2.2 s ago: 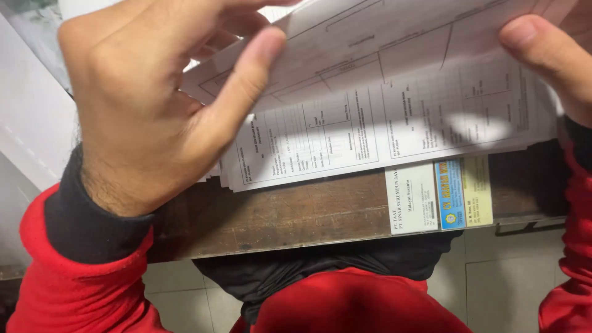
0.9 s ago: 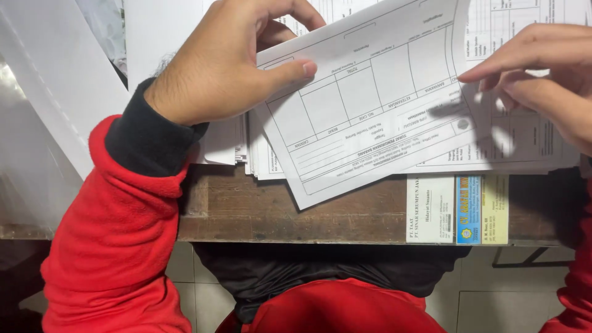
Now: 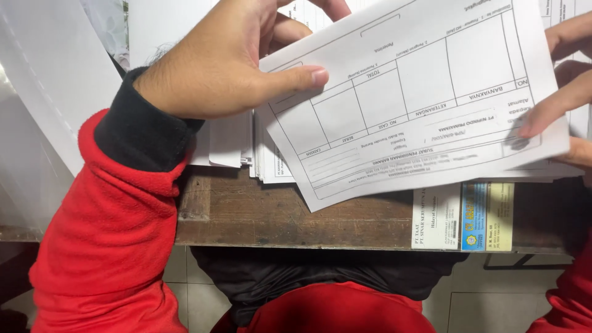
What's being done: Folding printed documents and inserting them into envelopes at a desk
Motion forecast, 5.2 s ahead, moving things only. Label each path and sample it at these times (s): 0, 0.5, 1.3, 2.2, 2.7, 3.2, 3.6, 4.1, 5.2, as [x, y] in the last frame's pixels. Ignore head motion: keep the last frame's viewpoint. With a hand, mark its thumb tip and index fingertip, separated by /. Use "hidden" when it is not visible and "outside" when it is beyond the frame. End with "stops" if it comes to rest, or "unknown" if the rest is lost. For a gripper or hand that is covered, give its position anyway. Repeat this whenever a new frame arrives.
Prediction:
small printed delivery form: [407, 102] [430, 125] [432, 104] [441, 111] [427, 69] [399, 95] [392, 106] [392, 101] [383, 109]
left hand: [327, 78]/[337, 23] [376, 103]/[415, 72] [335, 97]/[421, 55] [339, 102]/[426, 65] [344, 74]/[374, 34] [320, 78]/[351, 50] [308, 85]/[343, 61] [300, 81]/[337, 72] [319, 156]/[352, 131]
right hand: [533, 142]/[504, 133] [535, 62]/[552, 45] [506, 78]/[542, 37] [509, 79]/[534, 52] unknown

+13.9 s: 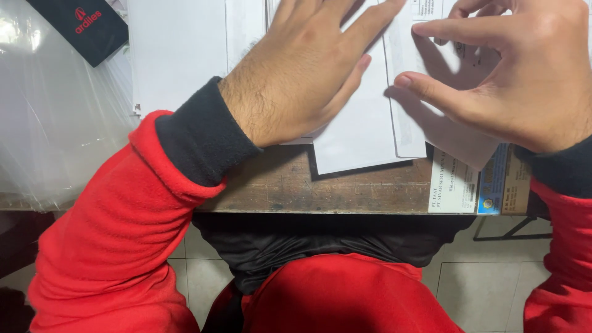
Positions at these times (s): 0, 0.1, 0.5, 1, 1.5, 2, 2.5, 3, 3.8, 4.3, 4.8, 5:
small printed delivery form: [462, 125] [462, 125] [462, 125] [462, 125] [462, 125] [462, 125] hidden hidden [561, 43] [500, 66] [484, 85] [478, 90]
white envelope with peel strip: [361, 93] [361, 92] [372, 98] [375, 98] [387, 98] [417, 104] [415, 105] [446, 106] [384, 91] [376, 100] [383, 103] [390, 107]
left hand: [369, 60]/outside [369, 62]/outside [388, 78]/outside [396, 78]/outside [383, 76]/outside [432, 134]/[454, 39] [467, 128]/[435, 72] [462, 113]/[421, 66] [454, 122]/[430, 84] [447, 126]/[428, 89] [461, 125]/[436, 106] [469, 124]/[437, 103]
right hand: [394, 76]/[422, 28] [393, 76]/[420, 27] [382, 84]/[419, 28] [393, 85]/[420, 27] [440, 45]/[430, 25] [483, 39]/[471, 23] [493, 36]/[480, 16] [466, 89]/[482, 36] [550, 18]/[540, 14] [505, 36]/[516, 33] [487, 38]/[501, 63] [477, 34]/[492, 54]

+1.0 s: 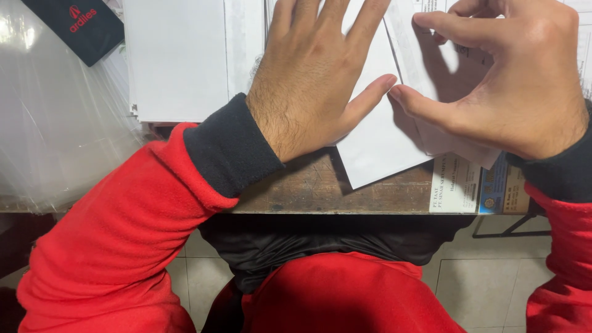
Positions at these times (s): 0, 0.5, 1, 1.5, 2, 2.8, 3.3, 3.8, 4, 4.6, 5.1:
small printed delivery form: [464, 139] [464, 139] [464, 139] hidden hidden [564, 40] [502, 65] [486, 84] [480, 89] [469, 111] hidden
white envelope with peel strip: [375, 97] [388, 97] [418, 104] [416, 105] [448, 107] [385, 91] [376, 100] [383, 103] [391, 107] [391, 102] [392, 93]
left hand: [396, 77]/outside [383, 75]/outside [433, 134]/[457, 38] [469, 128]/[437, 71] [465, 114]/[423, 66] [456, 122]/[431, 84] [448, 126]/[430, 89] [463, 126]/[438, 107] [471, 125]/[439, 103] [467, 103]/[445, 104] [455, 85]/[457, 119]
right hand: [393, 84]/[420, 25] [442, 43]/[431, 23] [485, 37]/[473, 21] [495, 34]/[482, 13] [467, 88]/[484, 34] [553, 15]/[542, 11] [507, 33]/[519, 31] [489, 36]/[503, 61] [479, 31]/[494, 52] [459, 76]/[473, 77] [445, 97]/[453, 122]

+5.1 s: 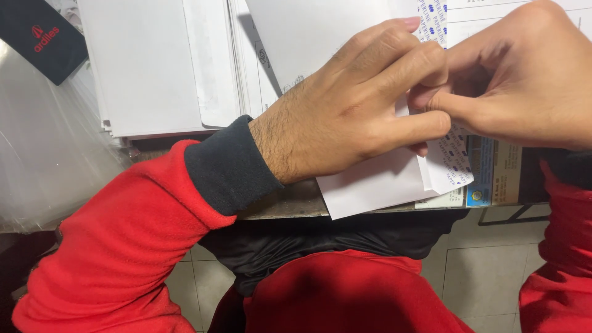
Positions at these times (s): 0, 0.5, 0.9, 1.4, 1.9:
white envelope with peel strip: [361, 93] [380, 83] [415, 67] [384, 45] [373, 33]
left hand: [417, 83]/[422, 119] [424, 82]/[415, 104] [443, 190]/[458, 71] [441, 113]/[426, 134] [434, 127]/[440, 95]
right hand: [418, 92]/[428, 118] outside/[476, 28] [480, 2]/[465, 31] outside/[462, 13] outside/[475, 25]

